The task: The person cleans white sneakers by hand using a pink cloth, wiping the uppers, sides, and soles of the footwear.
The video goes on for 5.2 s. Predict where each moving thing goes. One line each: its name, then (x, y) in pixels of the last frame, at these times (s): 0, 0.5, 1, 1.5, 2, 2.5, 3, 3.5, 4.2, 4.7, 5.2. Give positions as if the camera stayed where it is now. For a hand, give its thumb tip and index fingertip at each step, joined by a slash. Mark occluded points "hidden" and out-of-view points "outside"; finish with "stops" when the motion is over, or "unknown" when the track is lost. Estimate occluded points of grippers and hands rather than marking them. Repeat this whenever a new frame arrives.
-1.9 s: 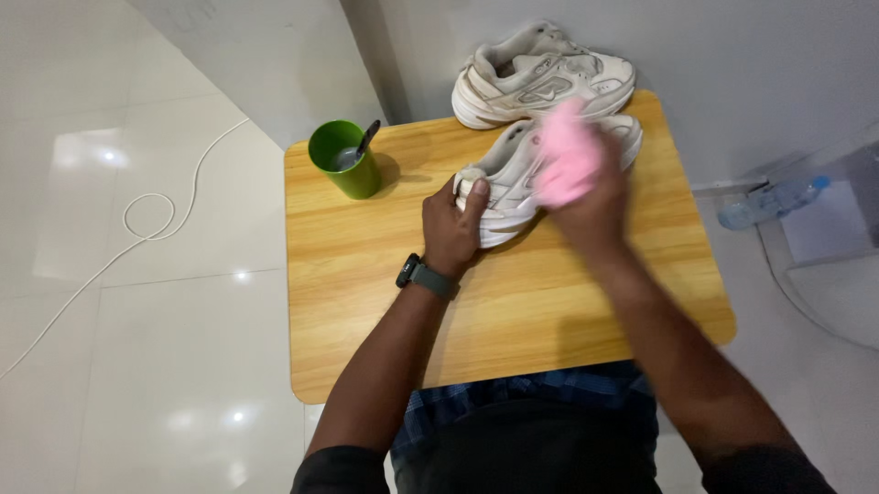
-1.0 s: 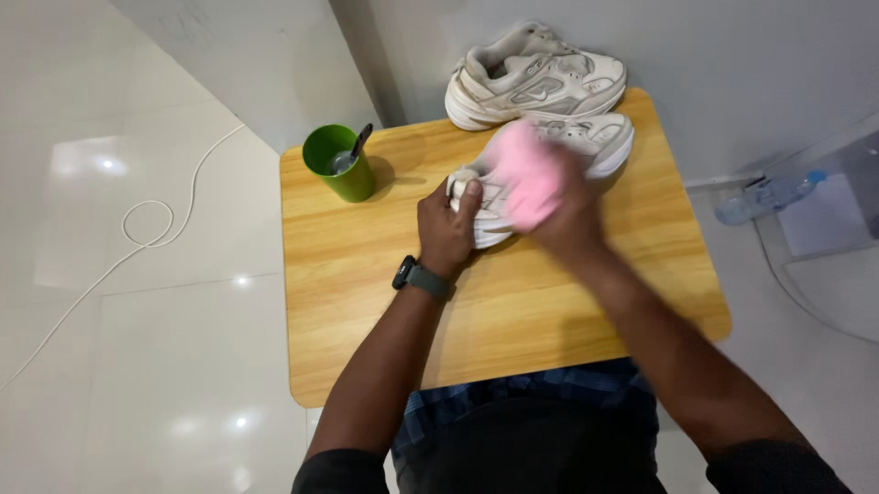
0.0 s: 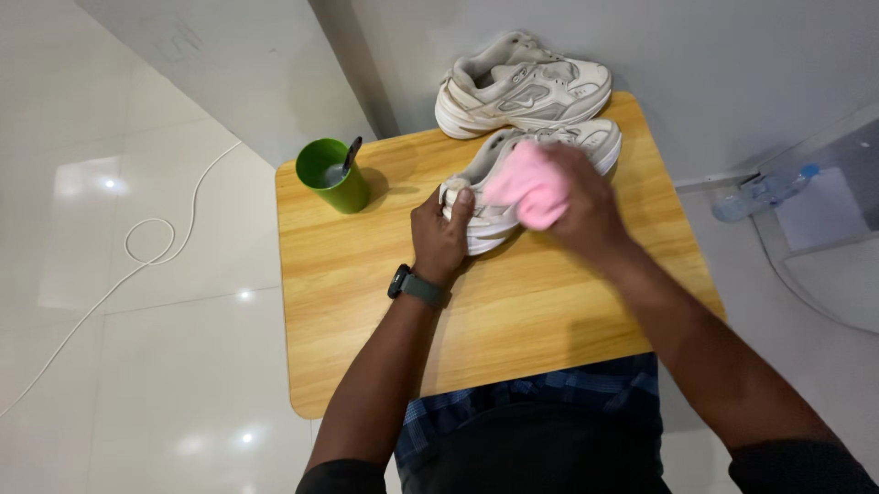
pink cloth: (530, 184) (528, 168) (549, 133) (573, 119) (536, 154) (458, 222) (489, 198) (541, 133) (478, 234) (474, 249) (477, 233)
left hand: (470, 188)/(468, 192) (469, 190)/(467, 189) (469, 188)/(466, 190) (470, 193)/(472, 192) (476, 189)/(472, 189) (508, 227)/(507, 209) (471, 201)/(466, 197) (475, 192)/(471, 194) (468, 190)/(466, 193) stops
right hand: (524, 195)/(536, 152) (527, 172)/(555, 130) (549, 144)/(569, 110) (570, 149)/(589, 98) (529, 161)/(545, 132) (470, 231)/(463, 197) (483, 204)/(495, 171) (538, 141)/(556, 112) (479, 253)/(490, 207) (470, 272)/(468, 229) (468, 247)/(474, 199)

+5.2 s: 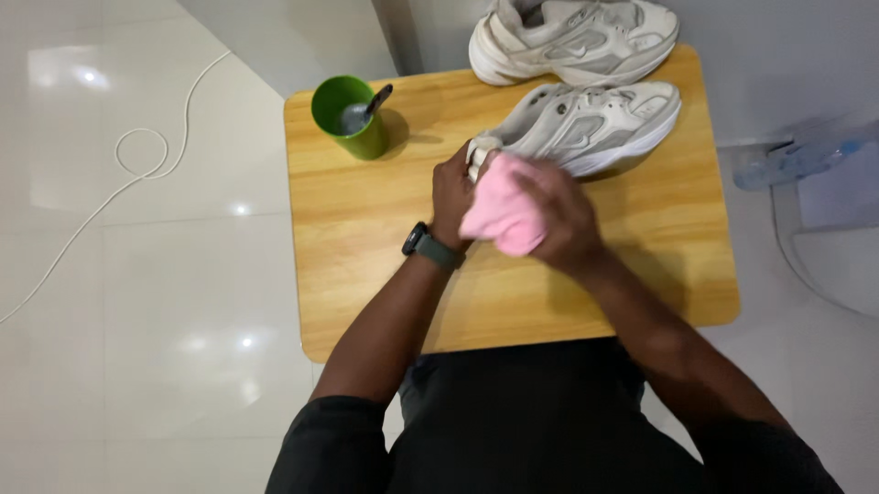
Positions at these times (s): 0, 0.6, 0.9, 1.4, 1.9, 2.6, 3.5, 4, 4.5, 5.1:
pink cloth: (505, 206) (605, 151) (527, 201) (592, 165) (632, 144) (533, 186) (514, 193) (548, 172) (620, 115) (665, 175)
white sneaker: (574, 134) (556, 158) (573, 147) (561, 139) (583, 139) (588, 137) (571, 130) (566, 131) (553, 140) (574, 157)
left hand: (497, 151)/(492, 154) (506, 153)/(496, 152) (504, 151)/(497, 149) (507, 153)/(502, 150) (504, 154)/(502, 153) (502, 153)/(502, 156) (502, 150)/(497, 154) (507, 153)/(501, 148) (509, 154)/(503, 144) (523, 175)/(510, 127)
right hand: (493, 218)/(508, 170) (568, 170)/(593, 139) (521, 210)/(535, 171) (571, 163)/(614, 128) (618, 146)/(670, 113) (519, 210)/(549, 163) (504, 203)/(527, 161) (539, 168)/(559, 135) (564, 165)/(584, 126) (681, 195)/(642, 179)

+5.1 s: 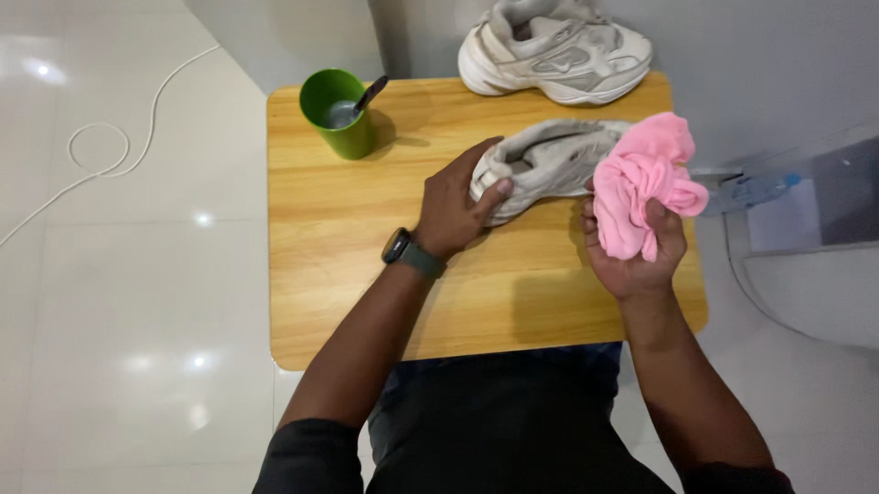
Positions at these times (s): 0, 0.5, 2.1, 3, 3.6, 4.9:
pink cloth: (646, 185) (614, 212) (592, 270) (664, 278) (633, 279) (660, 248)
white sneaker: (563, 162) (569, 182) stops
left hand: (509, 181)/(498, 134) (599, 250)/(574, 189) (614, 226)/(626, 186) (588, 309)/(603, 266) (594, 296)/(602, 260) (576, 276)/(577, 275)
right hand: (660, 205)/(624, 189) (617, 225)/(603, 176) (658, 311)/(602, 244) (653, 292)/(701, 258) (622, 269)/(659, 227) (617, 245)/(646, 206)

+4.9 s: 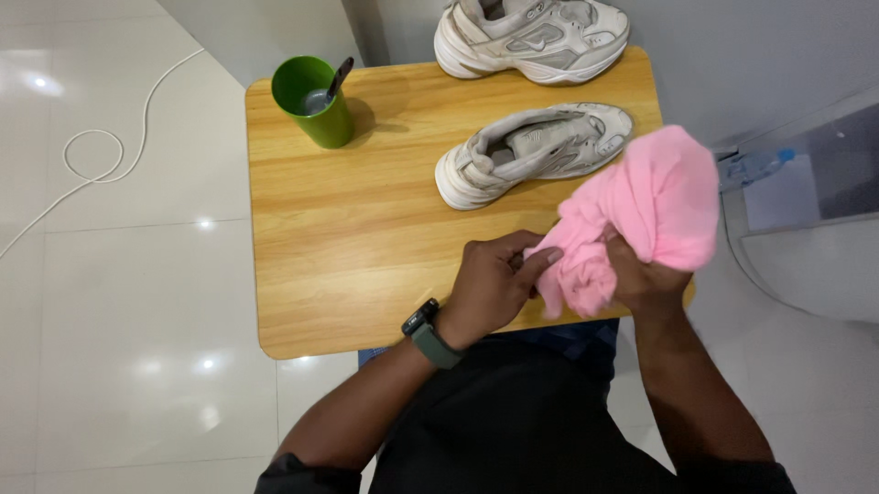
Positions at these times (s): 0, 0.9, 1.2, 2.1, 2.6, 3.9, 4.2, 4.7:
pink cloth: (637, 217) (649, 221) (655, 211) (612, 162) (574, 176) (700, 145) (666, 181) (636, 189)
white sneaker: (534, 151) (534, 151) (545, 144) (561, 123) (556, 107) (536, 130) (561, 113) (564, 114)
white sneaker: (532, 38) (532, 38) (532, 38) (532, 38) (532, 38) (532, 38) (532, 38) (554, 28)
left hand: (556, 250)/(557, 249) (540, 213)/(519, 158) (498, 213)/(474, 122) (518, 184)/(495, 141) (512, 187)/(483, 137) (500, 193)/(473, 135) (522, 165)/(515, 89) (529, 35)/(522, 16)
right hand: (595, 217)/(623, 177) (612, 217)/(653, 181) (630, 197)/(661, 157) (622, 157)/(589, 141) (617, 153)/(558, 167) (692, 114)/(688, 166) (640, 186)/(642, 119) (603, 161)/(634, 204)

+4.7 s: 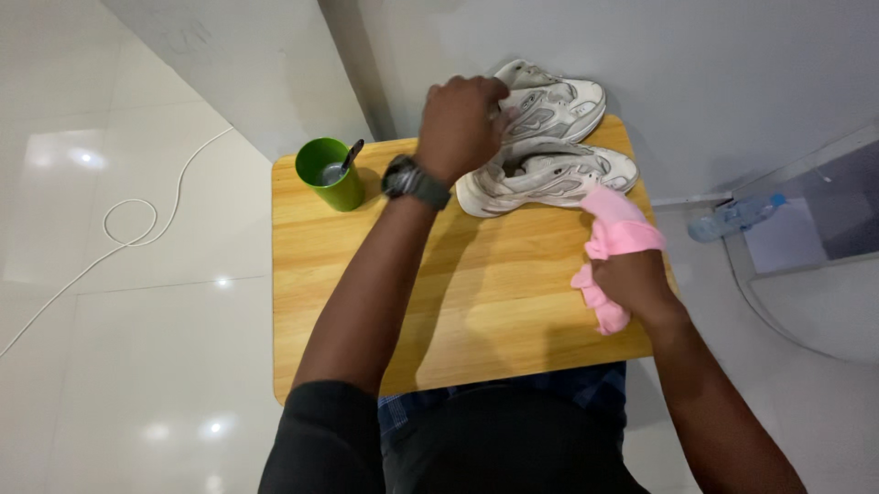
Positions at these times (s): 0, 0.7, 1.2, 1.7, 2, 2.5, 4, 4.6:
pink cloth: (617, 240) (572, 216) (600, 254) (610, 233) (607, 229) (576, 240) (594, 241) (613, 219)
white sneaker: (547, 178) (546, 167) (525, 125) stops
white sneaker: (536, 107) (588, 13) (547, 203) (529, 216) (526, 218) (522, 211) stops
left hand: (513, 116)/(507, 101) (536, 12)/outside (489, 195)/(483, 175) (502, 210)/(488, 184) (498, 308)/(478, 204) (509, 277)/(487, 214) (508, 274)/(480, 211) (510, 268)/(474, 208)
right hand: (585, 217)/(616, 254) (525, 190)/(545, 234) (557, 221)/(571, 234) (578, 281)/(592, 296) (557, 280)/(569, 294) (543, 284)/(553, 295) (553, 266)/(560, 274) (568, 249)/(574, 254)

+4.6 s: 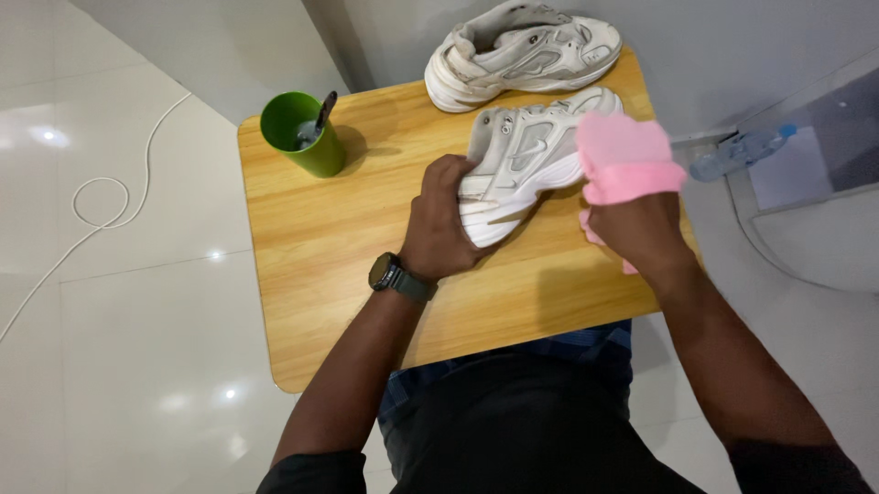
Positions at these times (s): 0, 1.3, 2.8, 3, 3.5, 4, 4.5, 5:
pink cloth: (628, 165) (532, 231) (602, 193) (604, 189) (602, 188) (592, 193) (611, 172) (562, 200)
left hand: (514, 228)/(470, 163) (513, 235)/(479, 174) (503, 228)/(464, 159) stops
right hand: (577, 201)/(584, 206) (540, 222)/(543, 221) (555, 201)/(551, 194) (549, 201)/(543, 194) (570, 187)/(562, 179) (558, 232)/(568, 199) (603, 129)/(614, 161) (549, 186)/(577, 188)

